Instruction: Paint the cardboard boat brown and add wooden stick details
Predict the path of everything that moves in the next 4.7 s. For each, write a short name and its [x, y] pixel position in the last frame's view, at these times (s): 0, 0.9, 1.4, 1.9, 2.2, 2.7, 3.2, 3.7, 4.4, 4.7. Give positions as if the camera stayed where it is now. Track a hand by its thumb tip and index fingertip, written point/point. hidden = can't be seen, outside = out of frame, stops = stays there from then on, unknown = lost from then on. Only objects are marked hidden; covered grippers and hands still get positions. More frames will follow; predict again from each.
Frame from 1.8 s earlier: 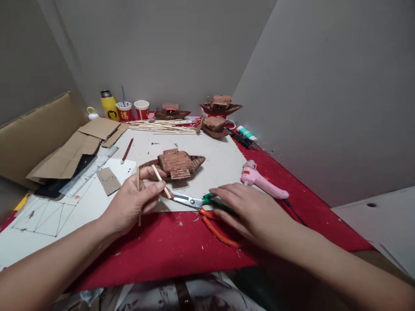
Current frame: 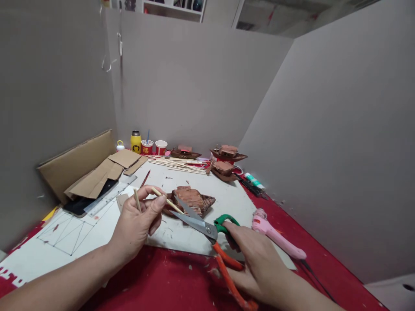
long wooden stick: [139, 206] [142, 210] [142, 210] [143, 210] [143, 210] [142, 209] [145, 210] stops
left hand: [169, 195]/[162, 200] [172, 198]/[164, 204] [172, 200]/[166, 206] [173, 200]/[166, 206] [173, 201]/[166, 207] [169, 197]/[165, 203] [171, 198]/[167, 205] stops
right hand: [218, 256]/[220, 234] [213, 256]/[228, 254] [216, 253]/[226, 248] [216, 255]/[228, 253] [214, 256]/[229, 255] [216, 256]/[226, 246] [216, 257]/[225, 250] [215, 261]/[224, 255] [217, 258]/[228, 255] [216, 259]/[229, 258]

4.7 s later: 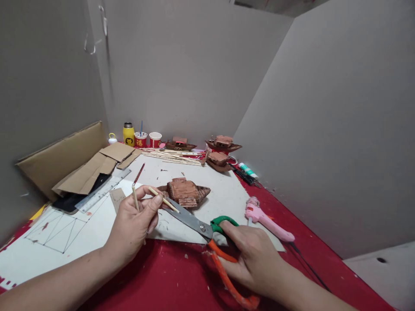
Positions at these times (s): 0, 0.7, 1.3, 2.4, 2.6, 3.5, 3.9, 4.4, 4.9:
scissors with green and orange handles: [211, 233] [212, 234] [211, 259] [205, 232] [205, 233] [207, 238] [228, 259] [231, 251] [222, 245]
short wooden stick: [165, 200] [164, 199] [153, 195] [176, 224] [176, 224] [179, 228] [188, 246] [179, 240] [178, 245]
long wooden stick: [137, 206] [142, 209] [131, 200] [148, 213] [149, 214] [152, 218] [159, 238] [159, 232] [162, 234]
left hand: [167, 193]/[161, 201] [167, 194]/[164, 204] [152, 179]/[149, 191] [175, 210]/[181, 222] [176, 211]/[181, 223] [177, 216]/[183, 228] [185, 234]/[189, 249] [186, 228]/[189, 236] [183, 230]/[177, 253]
right hand: [210, 248]/[223, 247] [211, 249]/[224, 248] [219, 274]/[222, 257] [203, 243]/[213, 243] [202, 245]/[210, 242] [204, 250]/[215, 249] [227, 273]/[243, 278] [225, 272]/[230, 247] [217, 263]/[230, 254]

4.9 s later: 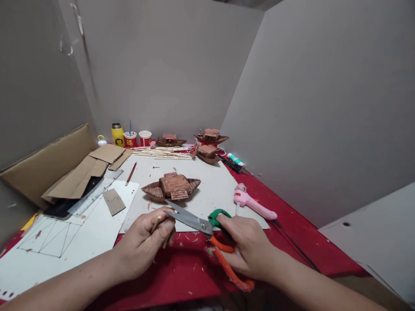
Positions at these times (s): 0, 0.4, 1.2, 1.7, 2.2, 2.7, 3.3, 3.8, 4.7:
scissors with green and orange handles: [211, 230] [213, 230] [209, 228] [207, 228] [206, 226] [204, 223] [207, 219] stops
short wooden stick: [169, 233] [169, 214] [154, 223] hidden hidden hidden hidden hidden hidden
long wooden stick: [154, 226] [156, 224] [144, 200] [140, 207] [151, 199] [160, 209] [163, 210] [167, 209] [164, 207]
left hand: [173, 219]/[170, 242] [173, 218]/[165, 239] [159, 198]/[160, 204] [149, 179]/[159, 198] [158, 195]/[154, 196] [164, 203]/[161, 204] [177, 220]/[175, 220] [168, 204]/[170, 208] [167, 207]/[172, 208]
right hand: [208, 246]/[220, 237] [211, 243]/[226, 241] [214, 239]/[221, 235] [215, 236]/[223, 235] [215, 234]/[220, 232] [209, 229]/[206, 223] [173, 225]/[178, 242] [177, 226]/[187, 247] [173, 222]/[182, 248]

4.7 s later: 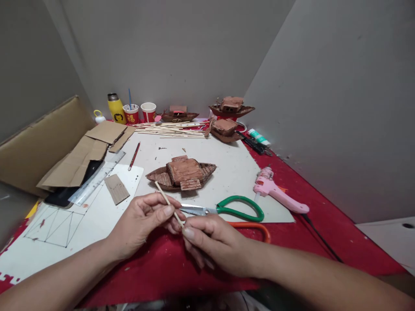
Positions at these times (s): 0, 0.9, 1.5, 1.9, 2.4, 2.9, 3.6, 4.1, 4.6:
long wooden stick: [171, 206] [185, 241] [188, 232] [173, 212] [174, 207] [172, 211] [172, 218] [183, 217] [180, 217]
left hand: [175, 207]/[181, 208] [190, 237]/[192, 203] [188, 238]/[198, 214] [177, 213]/[177, 207] [166, 198]/[165, 199] [161, 214]/[168, 207] [179, 217]/[179, 223] [180, 206]/[178, 214] [173, 197]/[174, 208]
right hand: [183, 228]/[192, 253] [188, 219]/[191, 241] [193, 225]/[199, 245] [188, 227]/[197, 248] [191, 222]/[192, 238] [195, 210]/[191, 221] [193, 223]/[191, 227] [189, 221]/[196, 228] [191, 216]/[194, 228]

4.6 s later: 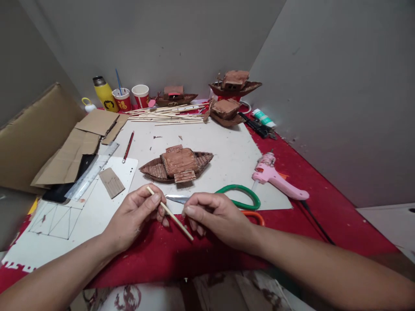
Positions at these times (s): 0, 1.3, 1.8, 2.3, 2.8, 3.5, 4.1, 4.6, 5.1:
long wooden stick: [170, 213] [173, 232] [164, 221] [164, 211] [162, 205] [166, 210] [166, 208] [173, 221] [173, 221]
left hand: [162, 194]/[164, 205] [169, 209]/[168, 220] [155, 197]/[158, 209] [164, 194]/[158, 206] [172, 204]/[166, 214] [172, 205]/[165, 215] [169, 202]/[168, 211] [180, 214]/[172, 223] [180, 216]/[172, 225]
right hand: [180, 212]/[186, 221] [182, 248]/[193, 262] [176, 235]/[195, 249] [175, 243]/[183, 245] [178, 232]/[179, 245] [183, 230]/[188, 248] [178, 226]/[183, 238] [174, 228]/[184, 245] [174, 231]/[179, 249]

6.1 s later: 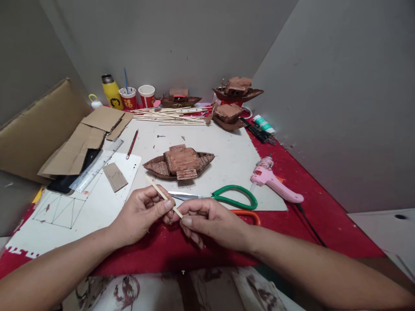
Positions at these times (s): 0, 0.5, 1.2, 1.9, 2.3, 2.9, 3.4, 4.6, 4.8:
long wooden stick: [169, 200] [166, 208] [164, 216] [170, 244] [165, 241] [153, 200] [158, 211] [165, 223] [166, 220]
left hand: [177, 202]/[172, 209] [176, 213]/[177, 222] [174, 224]/[180, 225] [179, 239]/[185, 244] [176, 235]/[184, 238] [160, 202]/[165, 207] [169, 216]/[175, 221] [174, 224]/[178, 229] [174, 222]/[177, 227]
right hand: [178, 221]/[175, 226] [177, 222]/[178, 231] [179, 228]/[185, 242] [191, 236]/[193, 241] [192, 232]/[196, 240] [177, 224]/[173, 233] [178, 219]/[180, 241] [173, 224]/[180, 244] [171, 222]/[184, 242]

